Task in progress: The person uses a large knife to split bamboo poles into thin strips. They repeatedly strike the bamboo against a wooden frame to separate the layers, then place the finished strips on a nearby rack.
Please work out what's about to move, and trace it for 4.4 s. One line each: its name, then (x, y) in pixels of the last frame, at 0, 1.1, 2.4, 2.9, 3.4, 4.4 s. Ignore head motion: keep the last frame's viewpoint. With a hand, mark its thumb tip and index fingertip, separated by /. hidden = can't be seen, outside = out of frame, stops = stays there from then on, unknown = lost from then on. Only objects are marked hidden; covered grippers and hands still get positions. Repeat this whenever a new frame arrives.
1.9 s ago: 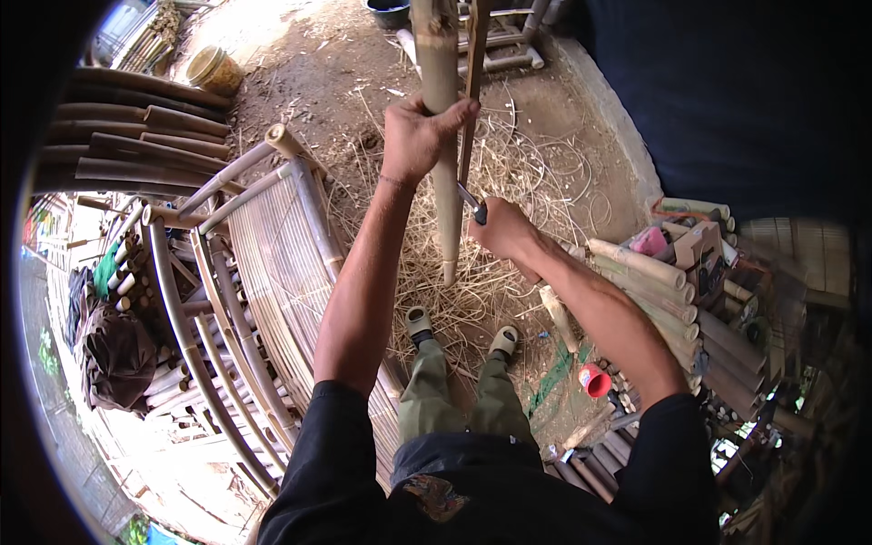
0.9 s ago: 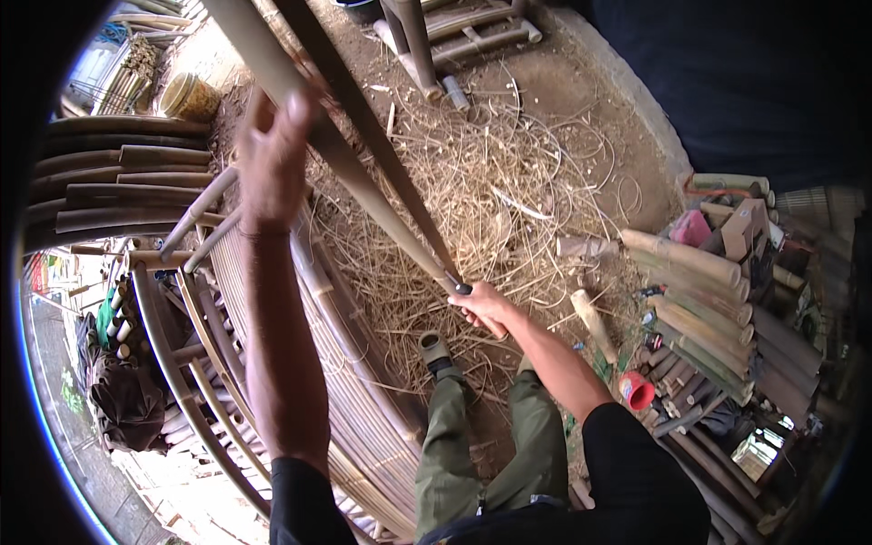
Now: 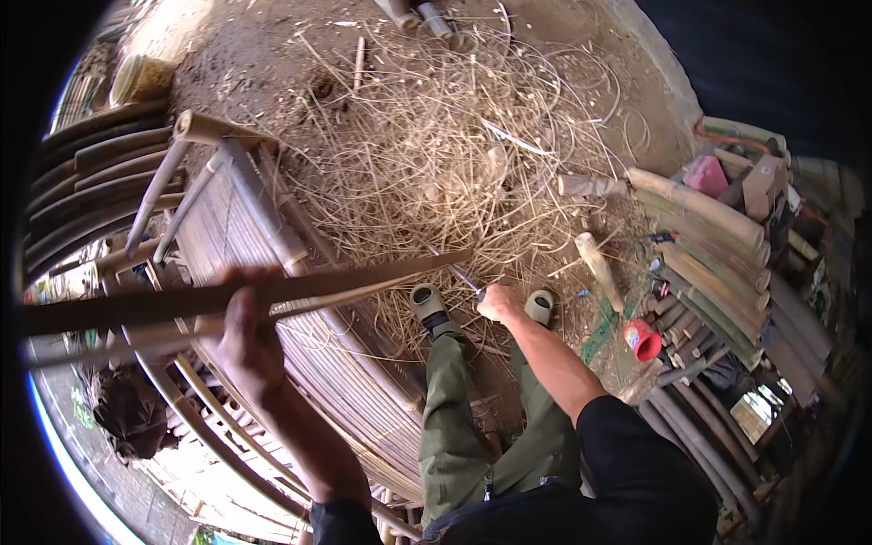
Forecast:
large knife with wooden handle: (466, 279) hidden hidden hidden (751, 480) (751, 453)
long bamboo strip: (204, 331) hidden (307, 449) stops

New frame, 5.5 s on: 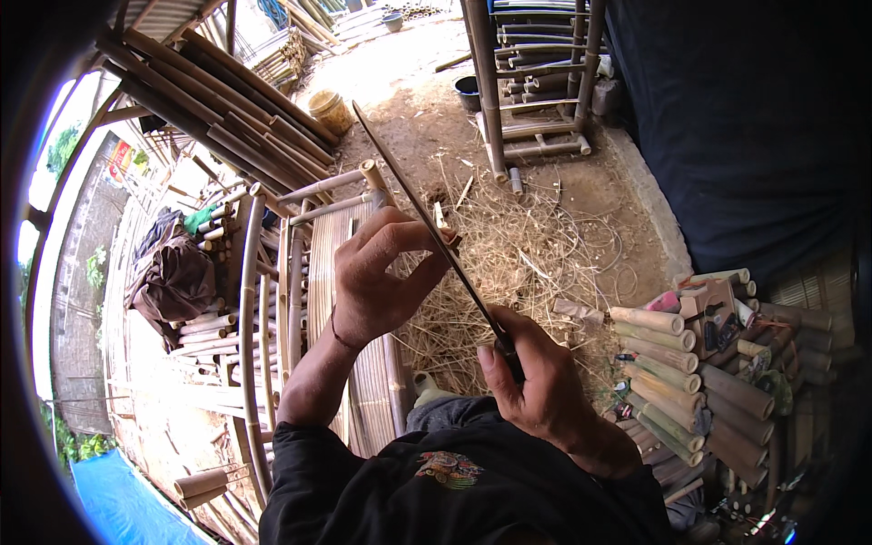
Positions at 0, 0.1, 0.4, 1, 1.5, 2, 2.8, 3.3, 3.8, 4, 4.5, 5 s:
large knife with wooden handle: (456, 266) (462, 265) (470, 263) (485, 239) (509, 239) (553, 265) (562, 337) (506, 292) (524, 91) (517, 75) (483, 74) (477, 109)
long bamboo strip: (444, 232) (451, 235) (459, 236) (455, 233) (476, 228) (493, 249) hidden hidden (509, 114) (515, 93) (406, 103) (424, 112)
left hand: (444, 252)/(440, 238) (451, 253)/(447, 240) (460, 253)/(455, 237) (586, 136)/(555, 110) (626, 131)/(616, 61) (652, 229)/(606, 172) (664, 321)/(635, 258) (620, 199)/(610, 142) (486, 151)/(488, 143) (482, 122)/(478, 123) outside (512, 34)/(515, 45)
right hand: (485, 351)/(491, 309) (492, 352)/(497, 313) (495, 350)/(501, 315) (493, 265)/(499, 270) (504, 273)/(507, 272) (547, 300)/(545, 286) (543, 372)/(546, 356) (506, 344)/(513, 334) (512, 162)/(528, 169) (494, 130)/(510, 147) (453, 136)/(461, 160) (453, 159)/(458, 181)

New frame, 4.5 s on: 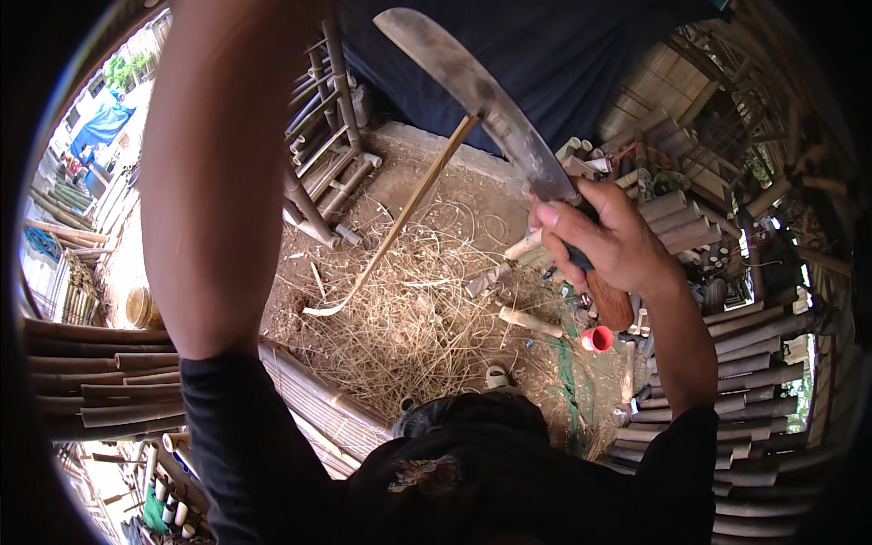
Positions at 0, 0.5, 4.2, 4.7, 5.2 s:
large knife with wooden handle: (518, 136) (494, 174) (350, 239) (392, 189) (348, 217)
left hand: (576, 23)/outside (550, 89)/(477, 92) unknown
right hand: (540, 212)/(544, 229) (511, 235)/(522, 250) (256, 216)/(276, 217) (291, 204)/(298, 191) (350, 238)/(369, 240)

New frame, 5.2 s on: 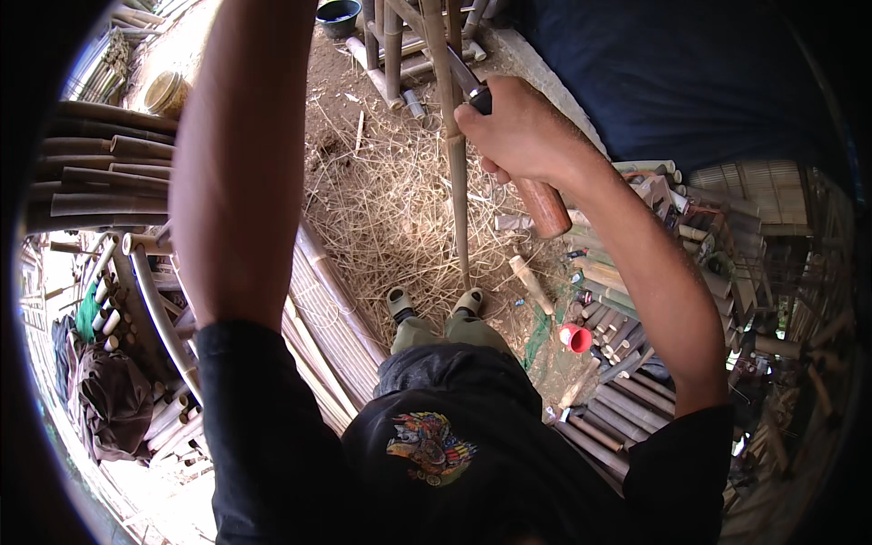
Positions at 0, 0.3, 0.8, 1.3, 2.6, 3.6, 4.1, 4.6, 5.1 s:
large knife with wooden handle: (473, 89) (482, 77) (478, 139) (453, 152) (456, 266) (439, 264) (463, 291) (475, 301) (532, 293)
long bamboo strip: hidden (461, 121) (457, 107) (429, 112) (441, 184) (423, 196) (424, 213) (410, 223) (344, 244)
long bamboo strip: hidden (470, 36) (471, 61) (444, 64) (396, 219) (373, 210) (372, 223) (360, 236) (276, 273)
right hand: (462, 113)/(481, 129) (474, 112)/(502, 117) (466, 155)/(488, 165) (451, 185)/(468, 193) (455, 286)/(462, 295) (462, 276)/(465, 278) (467, 307)/(471, 314) (472, 313)/(476, 321) (520, 295)/(521, 300)

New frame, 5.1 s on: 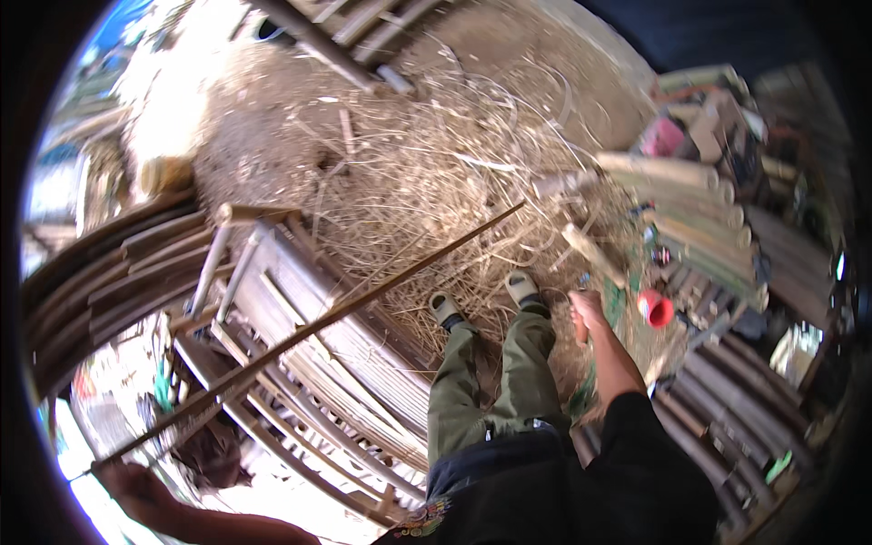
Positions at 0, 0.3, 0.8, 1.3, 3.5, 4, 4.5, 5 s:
large knife with wooden handle: (583, 289) (540, 129) (240, 491) (340, 441) (250, 436) (320, 513) (288, 482) (263, 383)
long bamboo strip: (300, 335) (167, 451) (286, 503) (313, 431) (276, 445) (289, 475) (280, 448) (312, 411)
long bamboo strip: (252, 381) (228, 470) (248, 453) (297, 463) (297, 463) (297, 463) hidden hidden
left hand: (108, 460)/(98, 441) (139, 496)/(111, 476) (296, 537)/(287, 520) (373, 487)/(387, 470) (334, 500)/(339, 483) (341, 518)/(340, 506) (375, 536)/(367, 529) (397, 531)/(382, 522)
right hand: (568, 294)/(570, 300) (541, 219)/(534, 184) (254, 502)/(252, 494) (347, 456)/(352, 458) (272, 450)/(270, 426) (327, 519)/(332, 490) (310, 500)/(316, 462) (294, 414)/(328, 369)

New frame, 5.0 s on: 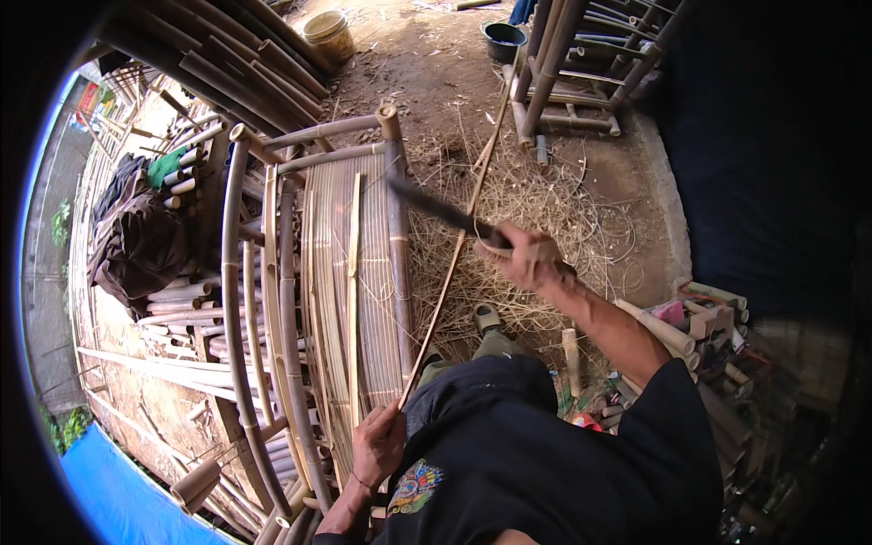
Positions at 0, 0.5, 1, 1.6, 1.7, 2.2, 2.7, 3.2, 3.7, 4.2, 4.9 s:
large knife with wooden handle: (456, 218) (531, 158) (591, 121) (525, 180) (456, 274) (476, 200) (514, 193) (575, 156) (678, 135) (457, 274) (510, 191)
long bamboo strip: (452, 266) (495, 263) (495, 280) (466, 244) (478, 233) (475, 262) (490, 276) (511, 282) (477, 282) (478, 261) (485, 290)
left hand: (401, 419)/(403, 399) (412, 432)/(416, 418) (390, 446)/(387, 445) (436, 332)/(443, 318) (454, 304)/(466, 299) (445, 341)/(453, 324) (437, 388)/(445, 370) (415, 438)/(429, 425) (387, 438)/(405, 437) (446, 340)/(458, 322) (436, 391)/(451, 373)
right hand: (481, 248)/(504, 249) (550, 193)/(571, 199) (613, 151)/(630, 158) (557, 216)/(567, 228) (482, 303)/(507, 287) (499, 247)/(509, 250) (530, 236)/(539, 240) (592, 193)/(601, 205) (676, 147)/(677, 171) (483, 301)/(507, 287) (530, 229)/(545, 235)

